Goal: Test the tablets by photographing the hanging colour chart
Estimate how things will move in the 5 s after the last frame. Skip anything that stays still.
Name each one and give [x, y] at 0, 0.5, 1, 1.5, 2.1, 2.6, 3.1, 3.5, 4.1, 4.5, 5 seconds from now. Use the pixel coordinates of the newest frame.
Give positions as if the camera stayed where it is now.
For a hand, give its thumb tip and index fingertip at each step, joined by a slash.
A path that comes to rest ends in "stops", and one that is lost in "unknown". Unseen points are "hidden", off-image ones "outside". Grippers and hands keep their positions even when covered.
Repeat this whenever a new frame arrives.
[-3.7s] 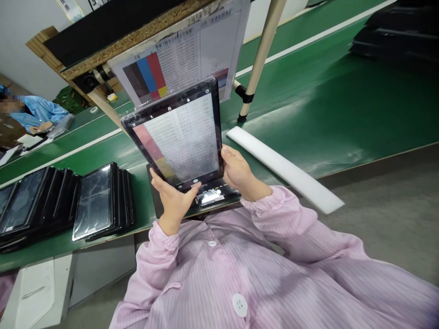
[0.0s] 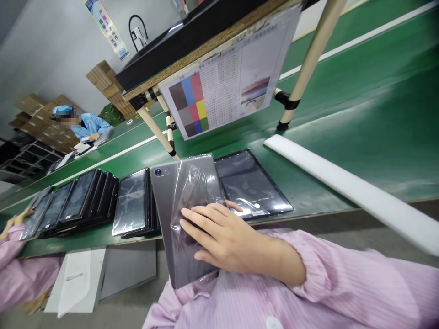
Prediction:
black tablet in plastic film: [189, 218] [192, 214] [207, 185] [205, 189] [198, 190] stops
black tablet in plastic film: [248, 186] [248, 186] [248, 186] [248, 186] [248, 186] [255, 177] [249, 164] [226, 151] [223, 149] [221, 149] [234, 172]
right hand: [193, 254]/[183, 223] [192, 243]/[183, 214] [218, 201]/[216, 153] [219, 178]/[217, 146] [275, 169]/[275, 162] [273, 162]/[271, 156] [263, 178]/[281, 137] [274, 140]/[245, 132] [276, 141]/[242, 146] [278, 140]/[239, 143] [286, 149]/[262, 114]

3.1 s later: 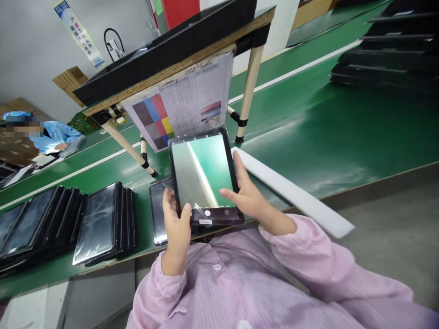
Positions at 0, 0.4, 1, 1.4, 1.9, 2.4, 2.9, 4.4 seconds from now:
black tablet in plastic film: [204, 178] [183, 167] [182, 165] [180, 165] [192, 186] [215, 190] stops
left hand: [187, 203]/[169, 190] [198, 207]/[154, 192] [198, 204]/[154, 195] [197, 207]/[154, 195] [159, 199]/[160, 186] [188, 196]/[187, 188] [175, 214]/[175, 202] [203, 210]/[197, 195]
right hand: [217, 189]/[231, 152] [221, 157]/[203, 148] [221, 158]/[200, 160] [221, 158]/[197, 158] [223, 167]/[209, 136] [235, 151]/[223, 150] [214, 192]/[208, 190] [238, 180]/[233, 174]

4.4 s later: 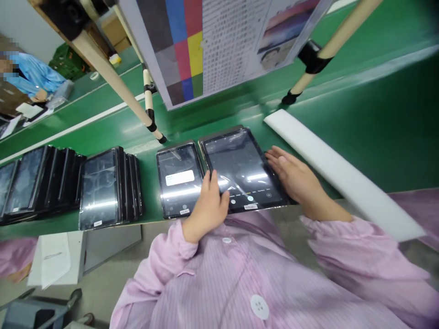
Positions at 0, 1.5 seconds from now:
black tablet in plastic film: [241, 171] [125, 207]
left hand: [224, 191]/[216, 170] [102, 222]/[100, 191]
right hand: [279, 157]/[270, 147] [139, 181]/[141, 158]

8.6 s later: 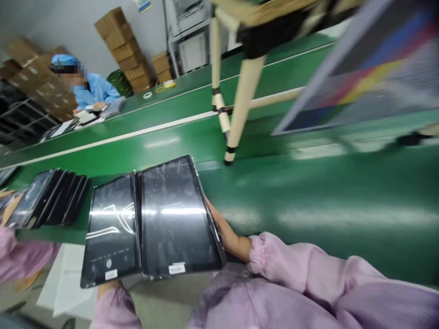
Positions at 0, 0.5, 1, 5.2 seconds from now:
black tablet with white label: hidden hidden [284, 210] [347, 180]
black tablet with white label: [177, 218] [270, 212] outside outside

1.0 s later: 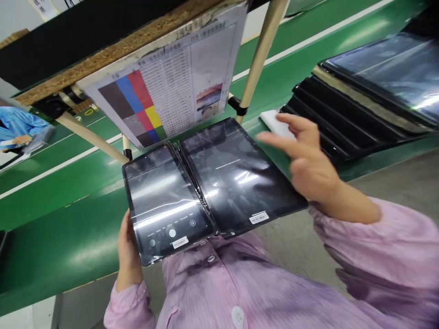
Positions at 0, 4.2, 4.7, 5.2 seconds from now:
black tablet with white label: [165, 201] [156, 178] stops

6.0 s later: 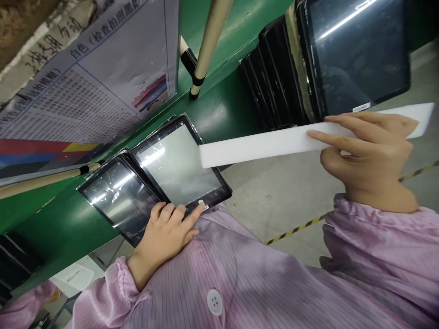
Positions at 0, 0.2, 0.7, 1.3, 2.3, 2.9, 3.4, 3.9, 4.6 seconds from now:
black tablet with white label: [120, 196] [120, 196] [120, 196] [120, 196] [120, 196] [125, 199] [126, 203] [126, 201] [109, 191]
black tablet with white label: [180, 164] [180, 164] [180, 164] [180, 164] [180, 164] [179, 169] [184, 170] [195, 224] [195, 224]
long white foam strip: [316, 137] [317, 135] [317, 127] [310, 122] [275, 74] [233, 114] stops
left hand: [195, 225]/[199, 206] [193, 234]/[200, 216] [161, 252]/[166, 231] [192, 222]/[199, 206] [157, 240]/[162, 226] [153, 238]/[110, 228] [128, 247]/[124, 223] [108, 248]/[101, 226] [119, 254]/[89, 241]
right hand: [322, 138]/[308, 134] [323, 135]/[308, 135] [319, 133]/[309, 133] [323, 137]/[313, 133] [249, 157]/[263, 132] [208, 198]/[210, 157] [213, 187]/[211, 157] [174, 256]/[156, 268] [164, 243]/[145, 211]

